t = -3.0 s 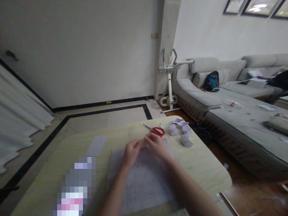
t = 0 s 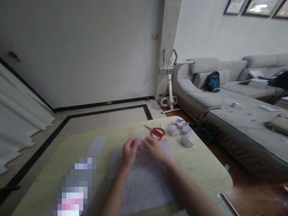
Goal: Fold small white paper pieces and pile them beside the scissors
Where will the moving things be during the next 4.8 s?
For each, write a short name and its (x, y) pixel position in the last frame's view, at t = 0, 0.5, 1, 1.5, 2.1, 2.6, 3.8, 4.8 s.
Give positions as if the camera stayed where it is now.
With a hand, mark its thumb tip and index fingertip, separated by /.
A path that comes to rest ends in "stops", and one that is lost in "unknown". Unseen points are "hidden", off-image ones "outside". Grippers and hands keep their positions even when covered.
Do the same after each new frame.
left hand: (139, 140)/(139, 143) (142, 141)/(145, 145) (143, 141)/(144, 139) (142, 142)/(141, 142) (144, 143)/(144, 145) (143, 144)/(143, 146) (140, 139)/(140, 140) (140, 140)/(141, 140)
right hand: (143, 142)/(146, 148) (145, 138)/(144, 138) (145, 138)/(146, 138) (144, 140)/(145, 143) (144, 139)/(145, 143) (144, 140)/(145, 144) (143, 139)/(143, 141) (143, 138)/(144, 142)

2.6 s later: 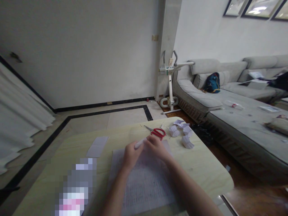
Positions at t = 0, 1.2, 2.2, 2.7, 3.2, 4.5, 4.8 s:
left hand: (144, 144)/(143, 146) (140, 140)/(141, 140) (141, 140)/(141, 141) (142, 141)/(143, 142) (143, 141)/(144, 143) (146, 144)/(146, 143) (146, 145)/(147, 145)

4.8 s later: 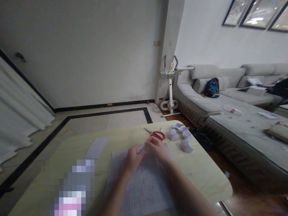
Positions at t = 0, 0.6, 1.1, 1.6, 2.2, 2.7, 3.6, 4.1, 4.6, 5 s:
small white folded paper: (141, 148) (140, 148) (142, 146) (140, 144) (140, 143) (142, 143) stops
left hand: (146, 149)/(146, 148) (145, 147)/(145, 149) (141, 144)/(142, 148) (140, 144)/(141, 147) (139, 143)/(141, 143) (138, 142)/(141, 144) (140, 143)/(140, 142) (139, 142)/(137, 137) (140, 143)/(142, 144) (140, 143)/(142, 144)
right hand: (146, 143)/(147, 144) (146, 143)/(146, 146) (145, 142)/(146, 146) (145, 143)/(145, 144) (141, 150)/(141, 140) (143, 147)/(143, 140) (145, 143)/(143, 142) (146, 140)/(144, 137) (146, 140)/(146, 145) (145, 142)/(145, 146)

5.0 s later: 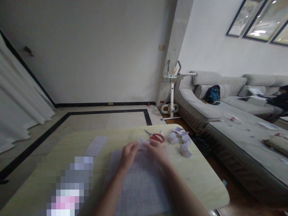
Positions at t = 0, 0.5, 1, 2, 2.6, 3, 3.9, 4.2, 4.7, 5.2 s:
left hand: (140, 144)/(142, 146) (139, 144)/(142, 144) (141, 145)/(143, 146) (137, 143)/(139, 148) (139, 143)/(139, 150) (137, 143)/(139, 150) (138, 143)/(140, 149) (139, 144)/(139, 151) (140, 145)/(141, 151) (137, 143)/(139, 143)

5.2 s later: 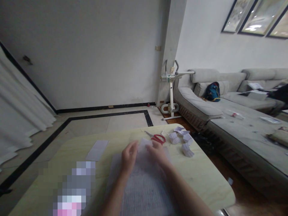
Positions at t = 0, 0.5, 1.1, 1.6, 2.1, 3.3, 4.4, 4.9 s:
small white folded paper: (146, 145) (144, 144) (140, 144) (142, 144) (141, 145) (143, 145) (143, 148) (142, 146)
left hand: (138, 145)/(140, 145) (143, 148)/(142, 141) (138, 145)/(135, 139) (141, 146)/(141, 146) (139, 145)/(138, 144) (139, 144)/(141, 146) stops
right hand: (147, 146)/(147, 148) (145, 150)/(144, 146) (142, 152)/(141, 147) (144, 147)/(143, 148) (145, 146)/(144, 146) (146, 142)/(147, 149) (145, 145)/(143, 149) (145, 146)/(146, 150)

